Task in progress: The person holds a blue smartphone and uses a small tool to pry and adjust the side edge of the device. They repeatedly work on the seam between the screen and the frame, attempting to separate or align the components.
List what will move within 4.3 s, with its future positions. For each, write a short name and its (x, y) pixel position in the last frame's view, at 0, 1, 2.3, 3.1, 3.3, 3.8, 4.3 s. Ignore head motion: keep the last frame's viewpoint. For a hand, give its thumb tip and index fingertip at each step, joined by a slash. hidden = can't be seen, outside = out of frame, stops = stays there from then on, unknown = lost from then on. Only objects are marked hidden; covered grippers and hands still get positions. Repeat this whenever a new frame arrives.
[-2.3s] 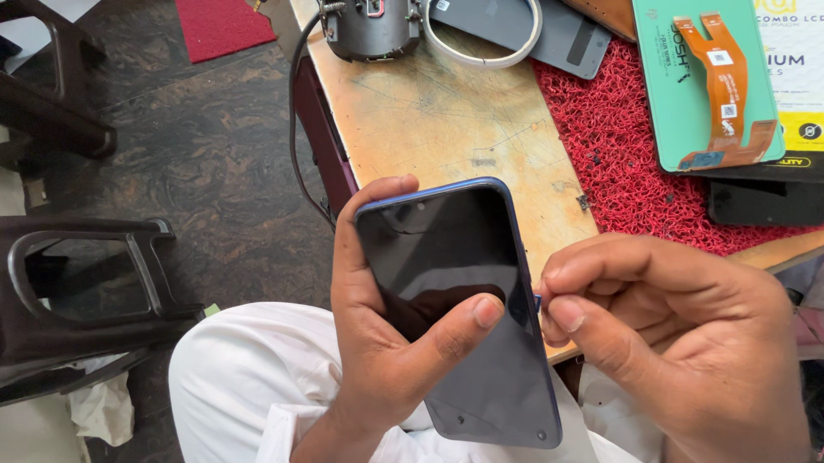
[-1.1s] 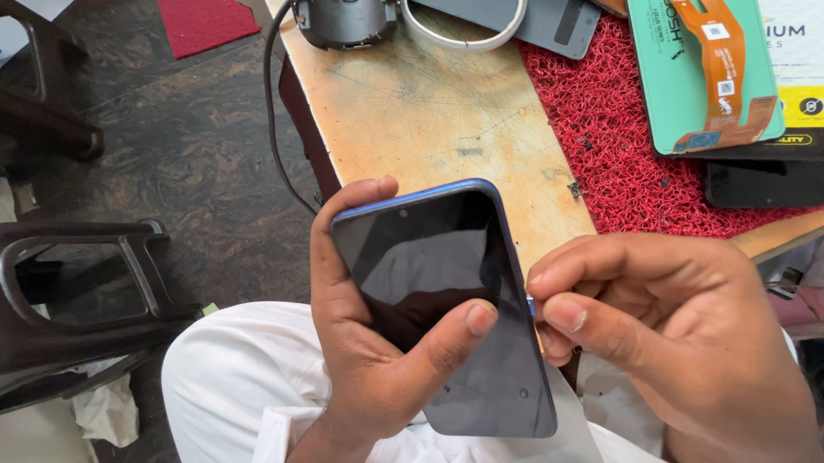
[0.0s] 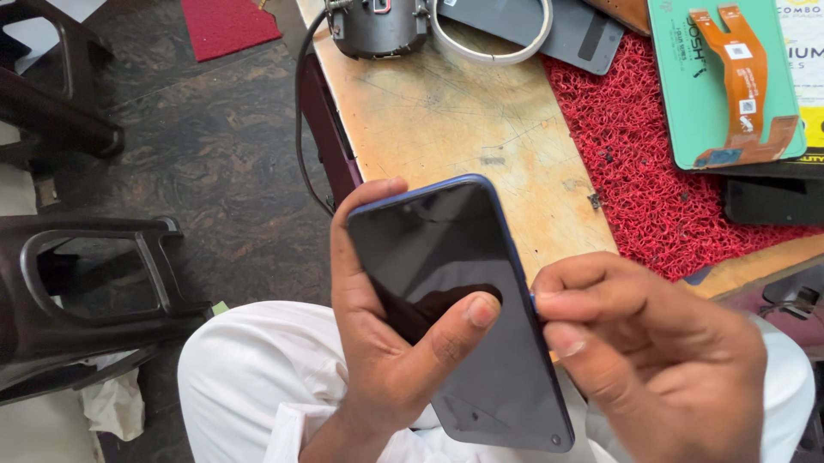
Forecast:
blue smartphone: (461, 309) (471, 306) (478, 305) (477, 307) (478, 309) (470, 325) (465, 320)
tiny blue button piece: (533, 301) (548, 311) hidden hidden hidden (544, 331) (543, 323)
left hand: (485, 300)/(399, 183) (506, 315)/(417, 198) (516, 318)/(429, 205) (516, 330)/(420, 210) (520, 338)/(425, 208) (490, 321)/(418, 184) (490, 316)/(416, 184)
right hand: (557, 333)/(554, 303) (562, 323)/(563, 319) (568, 312)/(566, 307) (571, 326)/(566, 316) (569, 330)/(569, 317) (580, 326)/(557, 308) (562, 330)/(567, 297)

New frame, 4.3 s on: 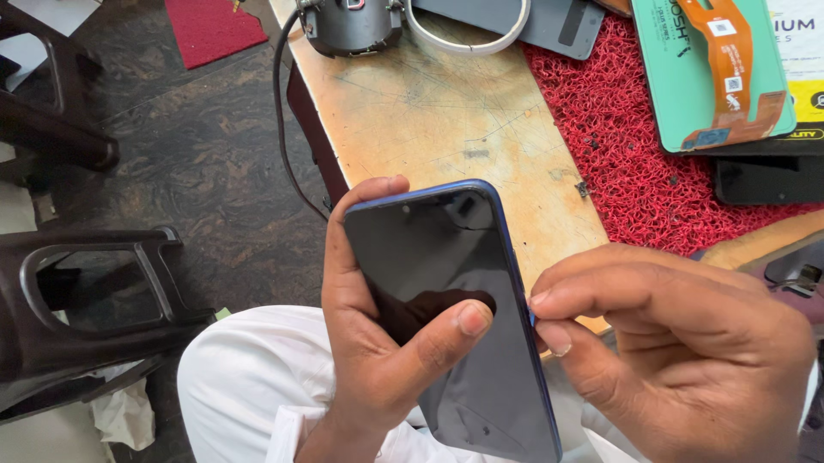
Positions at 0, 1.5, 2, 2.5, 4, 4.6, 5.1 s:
blue smartphone: (451, 319) (470, 302) (461, 304) (452, 302) (444, 319) (448, 312) (453, 311)
tiny blue button piece: (532, 318) hidden (543, 298) hidden (521, 299) (526, 295) hidden
left hand: (476, 313)/(397, 183) (510, 322)/(414, 206) (500, 305)/(397, 203) (494, 303)/(391, 209) (456, 301)/(379, 191) (471, 303)/(386, 197) (484, 307)/(398, 202)
right hand: (551, 324)/(554, 290) (575, 329)/(572, 277) (568, 336)/(611, 279) (548, 327)/(595, 279) (548, 309)/(532, 283) (542, 308)/(539, 297) (539, 307)/(543, 297)

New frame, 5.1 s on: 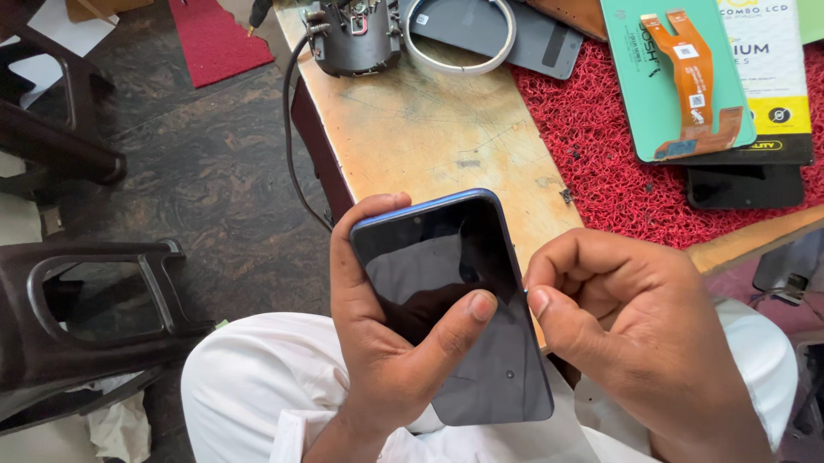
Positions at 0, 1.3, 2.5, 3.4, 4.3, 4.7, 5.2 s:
blue smartphone: (453, 304) (454, 305) (390, 345) (396, 317) (406, 330) (418, 330) (415, 331)
tiny blue button piece: hidden (523, 296) (555, 280) (564, 266) (484, 362) (495, 349) (505, 334)
left hand: (483, 299)/(402, 202) (470, 293)/(394, 195) (366, 320)/(378, 213) (384, 305)/(377, 186) (417, 333)/(350, 214) (436, 329)/(337, 218) (458, 343)/(316, 260)
right hand: (533, 304)/(537, 294) (557, 300)/(542, 285) (570, 285)/(563, 259) (591, 251)/(564, 261) (502, 358)/(500, 340) (516, 343)/(512, 325) (519, 332)/(514, 318)

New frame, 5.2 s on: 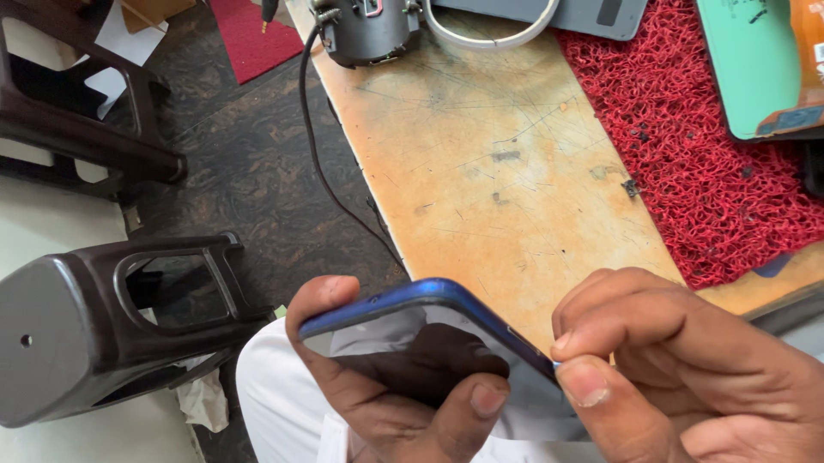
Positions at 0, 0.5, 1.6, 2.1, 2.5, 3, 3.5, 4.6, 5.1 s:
blue smartphone: (444, 367) (448, 352) (468, 348) (476, 349) (478, 339) (478, 349) (482, 344) (495, 347) (496, 350)
tiny blue button piece: (556, 365) (548, 347) (560, 347) (561, 341) (563, 336) (560, 346) (570, 341) (584, 362) (586, 364)
left hand: (494, 383)/(335, 286) (488, 365)/(333, 270) (501, 358)/(356, 246) (509, 357)/(378, 238) (498, 337)/(381, 224) (493, 345)/(392, 218) (504, 348)/(397, 221) (525, 355)/(412, 223) (518, 360)/(415, 216)
right hand: (575, 362)/(567, 348) (585, 364)/(556, 328) (580, 360)/(579, 319) (597, 358)/(585, 323) (607, 356)/(578, 328) (601, 362)/(575, 311) (596, 370)/(591, 348) (599, 371)/(602, 361) (606, 357)/(600, 358)

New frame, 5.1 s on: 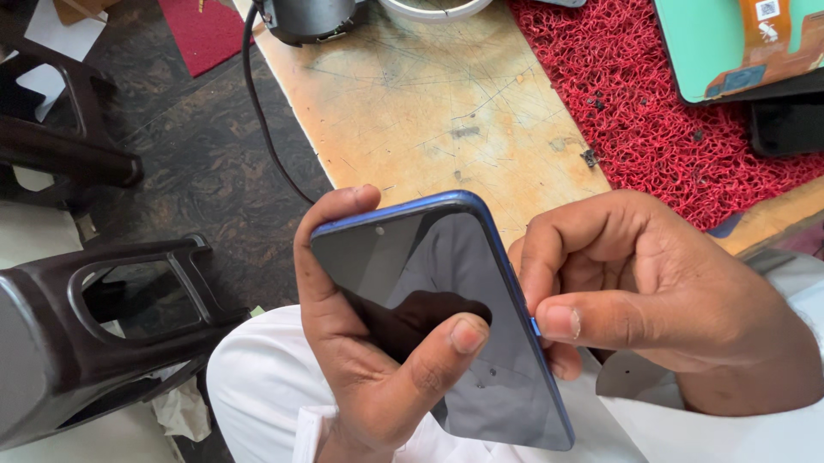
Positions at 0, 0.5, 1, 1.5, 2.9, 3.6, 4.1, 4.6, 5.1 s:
blue smartphone: (445, 319) (437, 315) (438, 310) (427, 312) (428, 335) (430, 242) (431, 176) (431, 236) (447, 400)
tiny blue button piece: (534, 327) (521, 316) (524, 288) (516, 279) hidden hidden hidden hidden hidden
left hand: (465, 325)/(362, 195) (457, 317)/(350, 198) (471, 298)/(358, 189) (448, 297)/(347, 191) (458, 318)/(353, 201) (452, 257)/(373, 195) (439, 170)/(391, 117) (448, 260)/(391, 154) (449, 350)/(352, 243)
right hand: (550, 317)/(547, 321) (546, 315)/(545, 317) (544, 304)/(537, 287) (535, 293)/(536, 291) (549, 316)/(539, 296) (519, 241)/(521, 236) unknown

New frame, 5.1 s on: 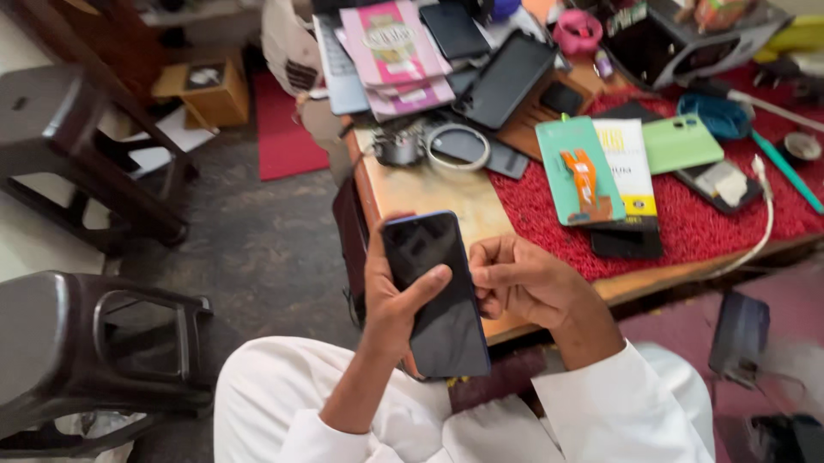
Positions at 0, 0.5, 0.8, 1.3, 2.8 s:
blue smartphone: (436, 295) (437, 270) (434, 259) (441, 262) (462, 237)
left hand: (444, 262)/(412, 213) (446, 254)/(414, 204) (446, 247)/(413, 198) (455, 252)/(417, 206) (455, 203)/(428, 178)
right hand: (482, 266)/(482, 271) (485, 265)/(485, 267) (487, 254)/(480, 259) (491, 271)/(491, 274) (488, 227)/(479, 209)

